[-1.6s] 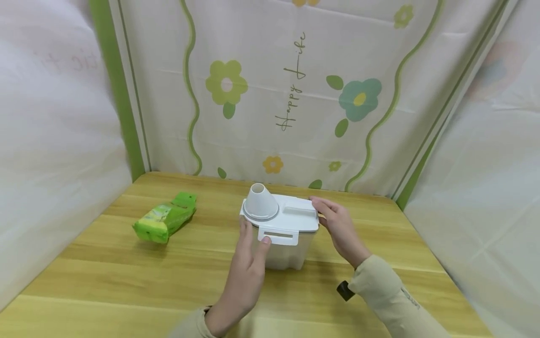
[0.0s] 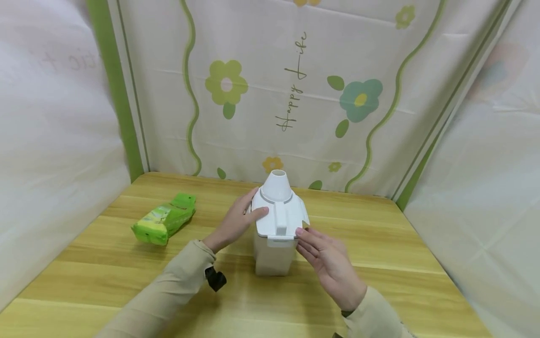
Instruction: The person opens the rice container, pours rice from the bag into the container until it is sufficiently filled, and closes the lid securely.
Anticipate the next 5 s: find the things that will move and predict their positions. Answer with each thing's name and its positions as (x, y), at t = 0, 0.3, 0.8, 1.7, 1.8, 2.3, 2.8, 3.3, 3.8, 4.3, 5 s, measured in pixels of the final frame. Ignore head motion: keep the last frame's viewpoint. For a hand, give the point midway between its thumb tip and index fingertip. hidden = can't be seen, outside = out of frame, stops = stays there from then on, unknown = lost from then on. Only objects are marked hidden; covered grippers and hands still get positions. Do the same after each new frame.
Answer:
left hand: (267, 197) (265, 196) (250, 198) (252, 218) stops
right hand: (302, 231) (301, 230) (304, 227) (295, 232) (294, 233) (292, 235) stops

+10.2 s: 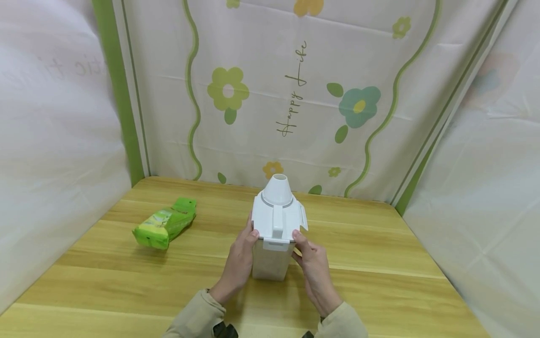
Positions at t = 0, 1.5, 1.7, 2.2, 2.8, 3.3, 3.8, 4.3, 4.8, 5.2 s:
left hand: (253, 221) (253, 221) (253, 221) (253, 218) (257, 205) stops
right hand: (288, 240) (291, 240) (291, 239) (299, 233) (301, 217) (297, 218) stops

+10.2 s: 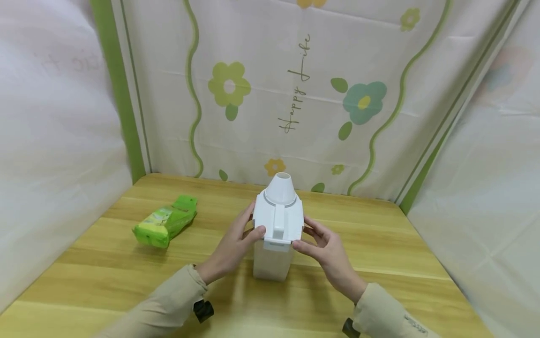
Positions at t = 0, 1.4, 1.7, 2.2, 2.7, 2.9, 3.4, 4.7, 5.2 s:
white lidded rice container: (276, 232) (276, 232) (279, 229) (281, 225) (283, 221) (284, 219) (286, 215) (287, 209) (287, 207)
left hand: (261, 212) (262, 223) (263, 221) (268, 217) (272, 211) (272, 210) (273, 207) (276, 199) (276, 198)
right hand: (298, 230) (295, 229) (296, 227) (298, 222) (300, 217) (299, 215) (301, 212) unknown

